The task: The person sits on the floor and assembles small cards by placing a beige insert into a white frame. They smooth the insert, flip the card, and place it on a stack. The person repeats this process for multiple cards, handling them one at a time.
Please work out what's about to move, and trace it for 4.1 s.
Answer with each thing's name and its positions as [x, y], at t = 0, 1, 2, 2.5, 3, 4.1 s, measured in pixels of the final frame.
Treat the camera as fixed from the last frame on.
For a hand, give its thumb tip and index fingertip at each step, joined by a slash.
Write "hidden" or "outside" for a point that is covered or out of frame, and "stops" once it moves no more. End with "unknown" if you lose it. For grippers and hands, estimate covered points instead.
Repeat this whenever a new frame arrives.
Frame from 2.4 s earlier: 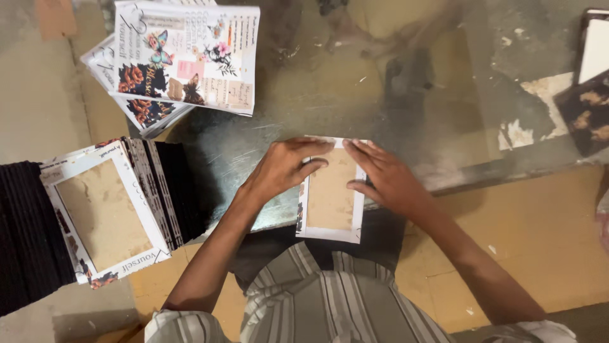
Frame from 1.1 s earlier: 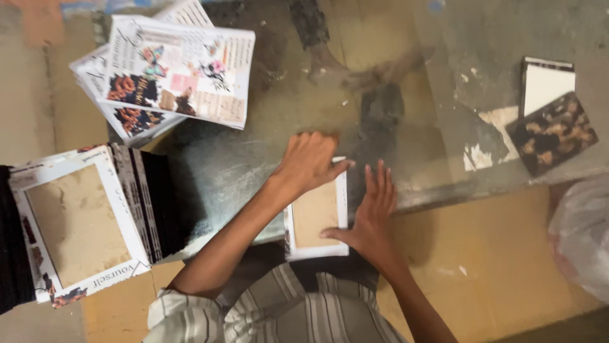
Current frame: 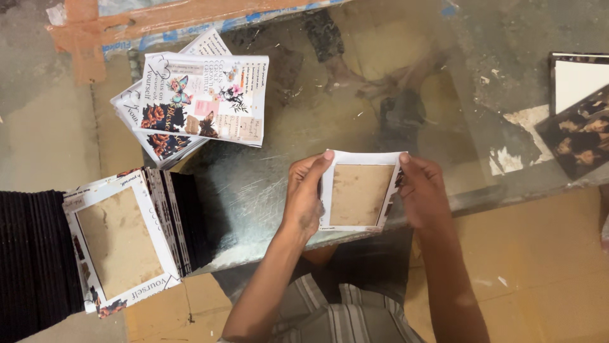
beige board card with floral paper wrap: [360, 192] [342, 217] [341, 226] [344, 213] [294, 176] [103, 243]
beige board card with floral paper wrap: [204, 98] [204, 98] [204, 98] [204, 98] [204, 98] [315, 237]
left hand: [330, 156]/[343, 165] [332, 199]/[332, 166] [370, 141]/[378, 117] [372, 150]/[357, 131] [241, 254]/[224, 225] [293, 251]/[311, 203]
right hand: [404, 158]/[387, 164] [356, 189]/[357, 182] [349, 228]/[376, 186] [347, 238]/[387, 182] [365, 205]/[402, 165] [347, 223]/[330, 212]

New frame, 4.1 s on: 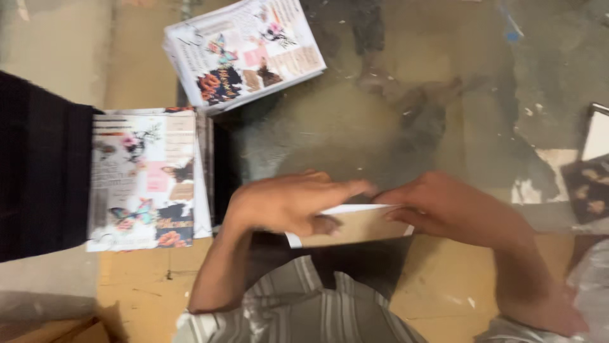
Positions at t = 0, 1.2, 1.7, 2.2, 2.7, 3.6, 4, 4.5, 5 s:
beige board card with floral paper wrap: [352, 225] [353, 181] [377, 194] [383, 179] [368, 176] [368, 198] [370, 187] [365, 190] [355, 199]
left hand: [332, 233]/[361, 191] [327, 153]/[326, 135] [356, 177]/[365, 160] [349, 170]/[377, 150] [343, 180]/[355, 155] [367, 180]/[353, 192] [356, 134]/[365, 151] [353, 134]/[353, 157] [353, 150]/[361, 135]
right hand: [391, 220]/[373, 205] [361, 192]/[410, 148] [393, 204]/[387, 196] [399, 172]/[397, 153] [382, 184]/[396, 157] [408, 182]/[403, 171] [421, 154]/[401, 162] [404, 157]/[396, 160] [389, 167]/[392, 159]

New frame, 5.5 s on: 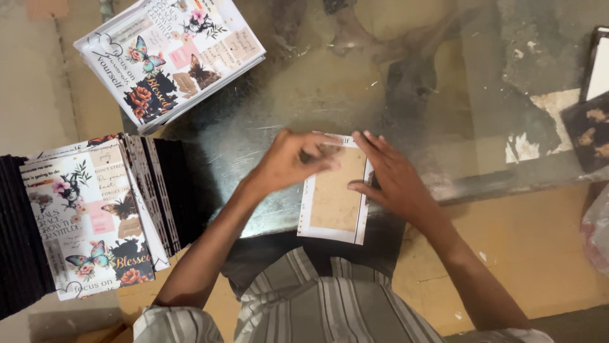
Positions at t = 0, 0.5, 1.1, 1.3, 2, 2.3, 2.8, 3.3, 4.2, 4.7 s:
beige board card with floral paper wrap: [336, 191] [333, 190] [333, 185] [334, 184] [363, 171] [356, 171] [335, 189] [335, 184] [329, 185] [330, 177]
left hand: [336, 158]/[341, 142] [381, 121]/[390, 102] [378, 109]/[374, 90] [356, 130]/[342, 127] [331, 126]/[349, 143] [333, 128]/[342, 135] [322, 151]/[333, 130] [329, 170]/[336, 151] [376, 64]/[366, 27] [384, 97]/[380, 75]
right hand: [350, 187]/[361, 138] [348, 182]/[375, 148] [332, 211]/[390, 145] [353, 201]/[417, 142] [414, 145]/[394, 148] [409, 137]/[394, 138] [363, 151]/[363, 145] [342, 186]/[349, 137] [336, 181]/[400, 133] [333, 194]/[401, 137]

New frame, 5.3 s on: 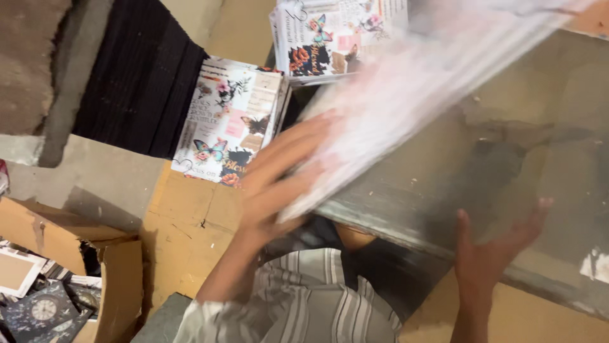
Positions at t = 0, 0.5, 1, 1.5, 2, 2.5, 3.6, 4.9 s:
beige board card with floral paper wrap: [419, 91] [253, 110] [257, 89] stops
beige board card with floral paper wrap: [338, 36] [338, 36] [338, 36] [338, 36] [365, 34] [356, 33] [348, 44] [523, 36]
stack of butterfly-print cover sheets: [335, 42] [335, 42] [335, 42] [335, 42] [360, 37] [352, 36] [345, 42] [464, 53]
left hand: [337, 180]/[346, 147] [286, 179]/[259, 127] [399, 115]/[396, 78] [371, 108]/[325, 90] [371, 115]/[327, 92] [377, 120]/[331, 93] [366, 127]/[327, 99] [520, 103]/[517, 98]
right hand: [456, 213]/[541, 207] [426, 198]/[481, 178] [437, 187]/[473, 171] [443, 57]/[431, 58] [397, 38]/[386, 51] [392, 43]/[382, 54] [380, 56]/[378, 57] [474, 223]/[495, 222]

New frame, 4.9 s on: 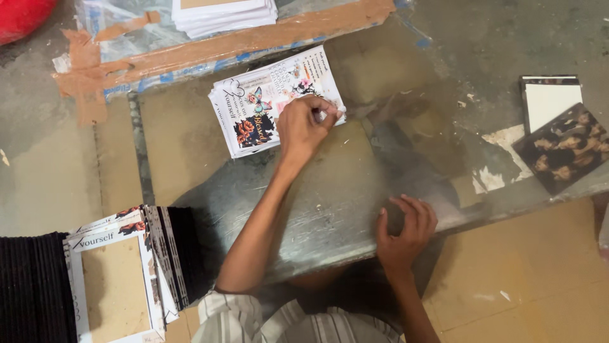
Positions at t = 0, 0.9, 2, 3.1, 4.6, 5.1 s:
beige board card with floral paper wrap: [280, 98] [284, 214] [308, 213] [290, 229] [294, 210] [312, 200]
left hand: [336, 115]/[332, 112] [200, 189]/[213, 185] [298, 215]/[306, 190] [251, 224]/[245, 179] [286, 225]/[259, 195] [301, 182]/[286, 179]
right hand: [386, 210]/[396, 200] [357, 225]/[366, 190] [335, 208]/[333, 187] [363, 245]/[359, 238] [316, 229]/[329, 182] [320, 218]/[367, 171]

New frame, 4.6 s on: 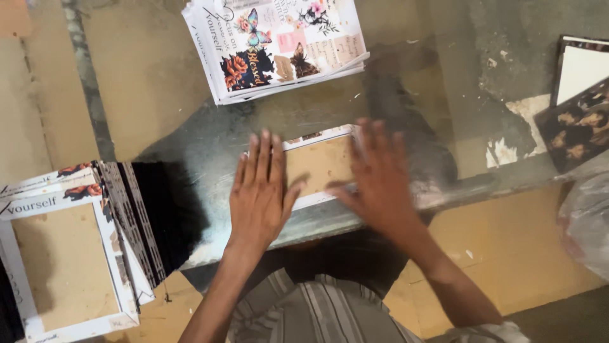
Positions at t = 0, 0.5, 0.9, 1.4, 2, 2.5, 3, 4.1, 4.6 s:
beige board card with floral paper wrap: [319, 170] [335, 159] [359, 176] [348, 220] [329, 192] [334, 194] [331, 210] [335, 214] [324, 212]
left hand: [299, 182]/[270, 141] [322, 132]/[303, 125] [337, 147]/[320, 139] [330, 158]/[326, 151] [302, 141]/[315, 158] [309, 148]/[316, 147] [312, 185]/[316, 144] [366, 131]/[375, 119] [389, 134]/[399, 119]
right hand: [333, 188]/[357, 135] [337, 176]/[406, 129] [346, 179]/[422, 141] [374, 176]/[377, 152] [380, 144]/[359, 151] [357, 150]/[355, 141] [351, 168]/[351, 161] [345, 209]/[362, 170] [334, 199]/[397, 151]

